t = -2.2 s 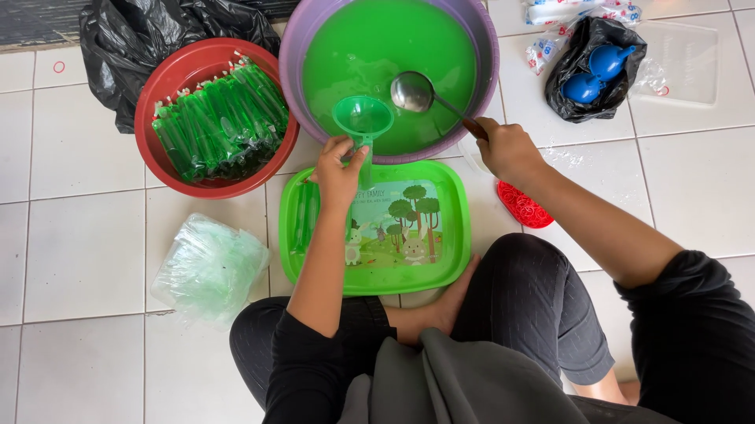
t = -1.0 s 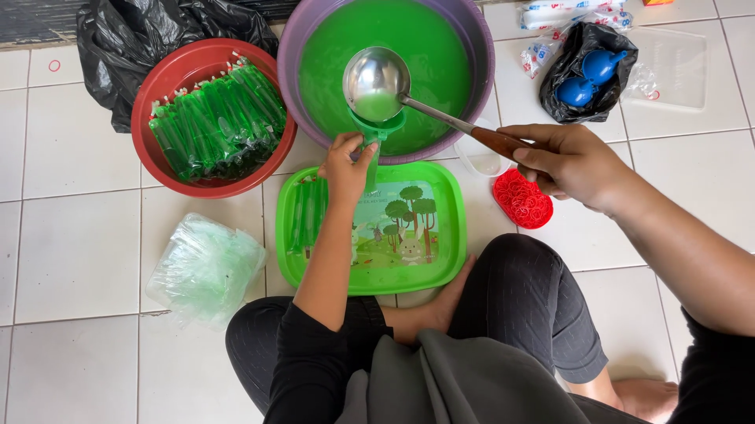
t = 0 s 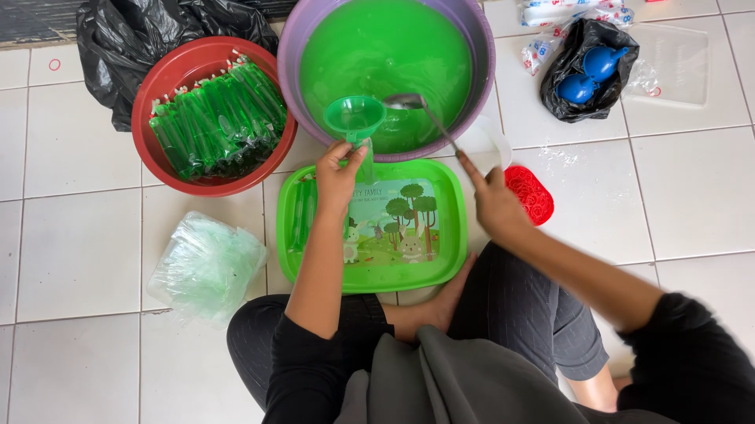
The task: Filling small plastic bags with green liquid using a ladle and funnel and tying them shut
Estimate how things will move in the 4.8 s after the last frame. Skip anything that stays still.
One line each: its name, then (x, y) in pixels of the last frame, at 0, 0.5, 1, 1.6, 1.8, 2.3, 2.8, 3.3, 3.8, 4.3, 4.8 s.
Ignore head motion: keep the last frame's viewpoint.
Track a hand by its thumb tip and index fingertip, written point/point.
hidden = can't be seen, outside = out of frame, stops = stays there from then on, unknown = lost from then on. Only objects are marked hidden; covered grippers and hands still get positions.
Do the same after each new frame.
metal ladle with brown handle: (441, 128) (425, 181) stops
green plastic funnel: (355, 119) (344, 136) (377, 109) (501, 121) (486, 150) stops
narrow plastic bag of green liquid: (366, 168) (364, 180) (384, 183) (383, 188) (395, 208) (380, 210) (362, 223) (358, 255) (403, 290) (388, 282) (381, 223)
red rubber band: hidden hidden hidden hidden hidden hidden (524, 191) (529, 194) (409, 255) (395, 245) (408, 189)
left hand: (364, 150)/(362, 143) (361, 164)/(362, 161) (386, 161)/(384, 154) (379, 171)/(373, 179) (395, 195)/(391, 196) (384, 206)/(380, 190) (345, 221)/(346, 214) (343, 249)/(345, 244) (399, 273)/(403, 271) (396, 264)/(397, 258) (388, 206)/(389, 201)
right hand: (481, 194)/(462, 154) (421, 252)/(417, 219) (372, 138)/(389, 140) (509, 121)/(513, 121) (489, 146)/(496, 141) (517, 194)/(510, 191) (521, 191)/(525, 188) (529, 191)/(534, 188) (411, 257)/(418, 248) (393, 239)/(397, 240) (440, 174)/(437, 168)

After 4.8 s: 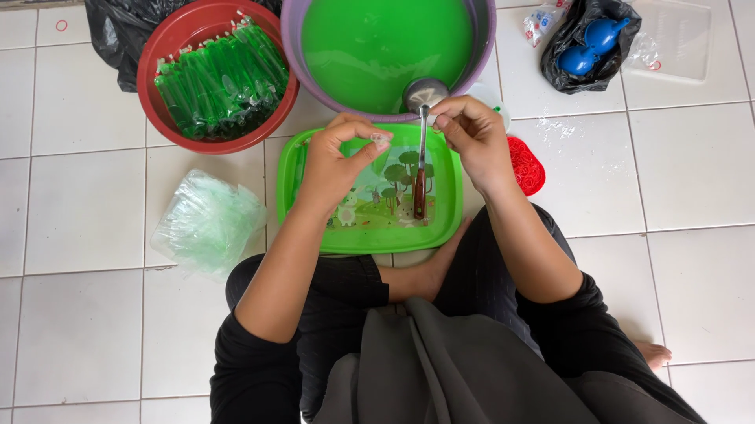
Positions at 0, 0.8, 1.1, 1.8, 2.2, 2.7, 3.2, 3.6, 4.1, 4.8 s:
narrow plastic bag of green liquid: (380, 159) (386, 105) (393, 106) (391, 106) (394, 113) (391, 160) (398, 181) (387, 173) (405, 157) (469, 107)
red rubber band: (407, 130) hidden hidden hidden (393, 94) (395, 119) (397, 149) (405, 146) (417, 154) (436, 167)
left hand: (387, 142)/(388, 137) (372, 86)/(382, 76) (387, 86)/(394, 80) (381, 85)/(385, 83) (395, 100)/(393, 88) (397, 134)/(394, 127) (402, 160)/(401, 155) (383, 147)/(389, 145) (404, 126)/(405, 125) (447, 142)/(449, 138)
right hand: (438, 118)/(436, 112) (387, 83)/(392, 85) (391, 72)/(392, 72) (390, 73)/(390, 71) (398, 95)/(397, 89) (398, 134)/(396, 131) (396, 154)/(405, 123) (426, 129)/(426, 121) (474, 170)/(471, 167) (433, 219)/(434, 226)

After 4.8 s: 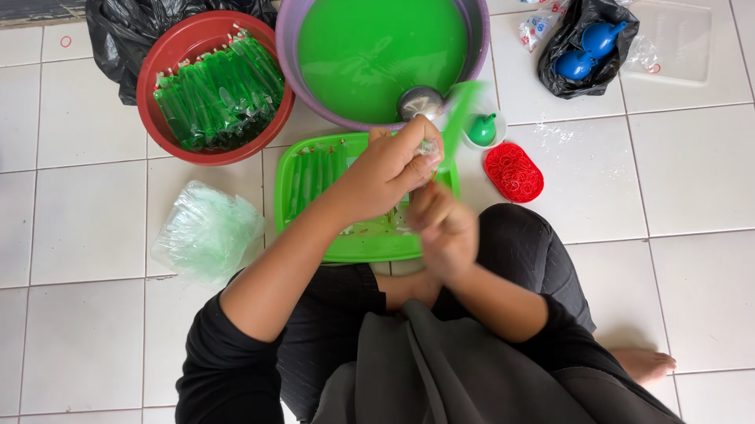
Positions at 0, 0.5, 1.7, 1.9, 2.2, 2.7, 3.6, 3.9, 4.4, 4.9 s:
narrow plastic bag of green liquid: (457, 121) (488, 140) (417, 191) (410, 200) (418, 210) (416, 202) (399, 214) (384, 206) (375, 207) (388, 183)
red rubber band: (426, 180) (417, 206) (448, 166) (435, 167) (435, 189) (435, 187) hidden hidden hidden hidden
left hand: (436, 156)/(438, 152) (447, 164)/(448, 164) (426, 189)/(431, 191) (415, 198)/(420, 200) (426, 212)/(426, 209) (426, 194)/(427, 196) (390, 178)/(375, 186) (383, 181)/(374, 187) (361, 207)/(353, 221) (376, 169)/(380, 132)
right hand: (423, 233)/(426, 239) (374, 253)/(392, 262) (466, 147)/(467, 103) (445, 142)/(450, 104) (439, 206)/(450, 123) (411, 202)/(434, 135) (386, 198)/(394, 169) (390, 198)/(394, 181) (390, 192)/(383, 200) (407, 167)/(401, 174)

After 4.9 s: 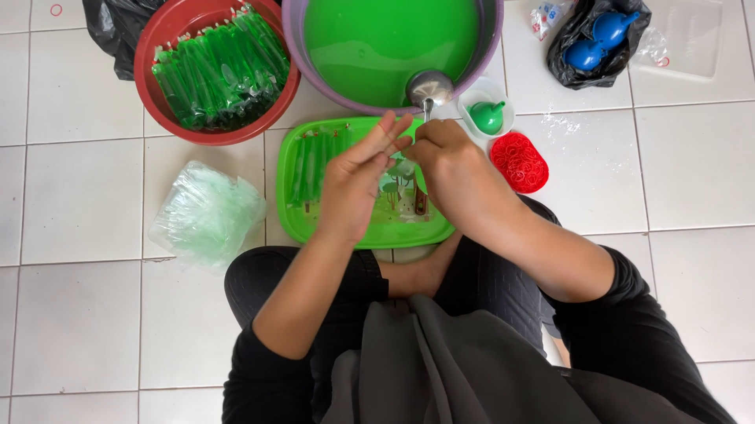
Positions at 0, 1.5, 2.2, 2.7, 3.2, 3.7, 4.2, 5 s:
narrow plastic bag of green liquid: (400, 168) (425, 205) (443, 170) (436, 149) (420, 169) (406, 154) (400, 151) (365, 179)
red rubber band: hidden (435, 168) (440, 144) (435, 120) (421, 137) (431, 144) (414, 141) hidden
left hand: (388, 153)/(393, 115) (428, 170)/(441, 124) (437, 157)/(421, 162) (423, 151)/(414, 161) (414, 145)/(406, 135) (412, 147)/(401, 142) (401, 148)/(393, 141) (355, 213)/(350, 191)
right hand: (420, 152)/(413, 159) (427, 177)/(465, 174) (467, 140)/(442, 119) (436, 115)/(430, 104) (428, 116)/(416, 128) (415, 147)/(424, 137) (428, 129)/(417, 133) (363, 208)/(373, 189)

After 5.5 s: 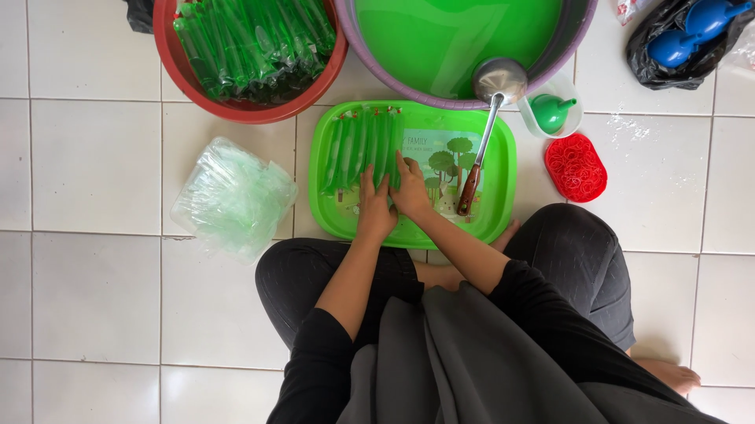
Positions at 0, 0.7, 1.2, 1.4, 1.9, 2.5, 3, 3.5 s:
empty clear narrow plastic bag: hidden hidden hidden hidden hidden (240, 219) (402, 213) (446, 211)
left hand: (391, 206)/(387, 176) (281, 201)/(268, 195) (263, 225)/(253, 226) (274, 229)/(250, 226) (241, 226)/(232, 225) (216, 206)/(232, 228) (418, 220)/(393, 193) (333, 225)/(331, 209)
right hand: (390, 184)/(397, 150) (375, 215)/(366, 209) (341, 211)/(333, 207) (344, 218)/(336, 215) (361, 218)/(353, 215) (378, 234)/(366, 229) (408, 234)/(403, 200) (450, 226)/(440, 205)

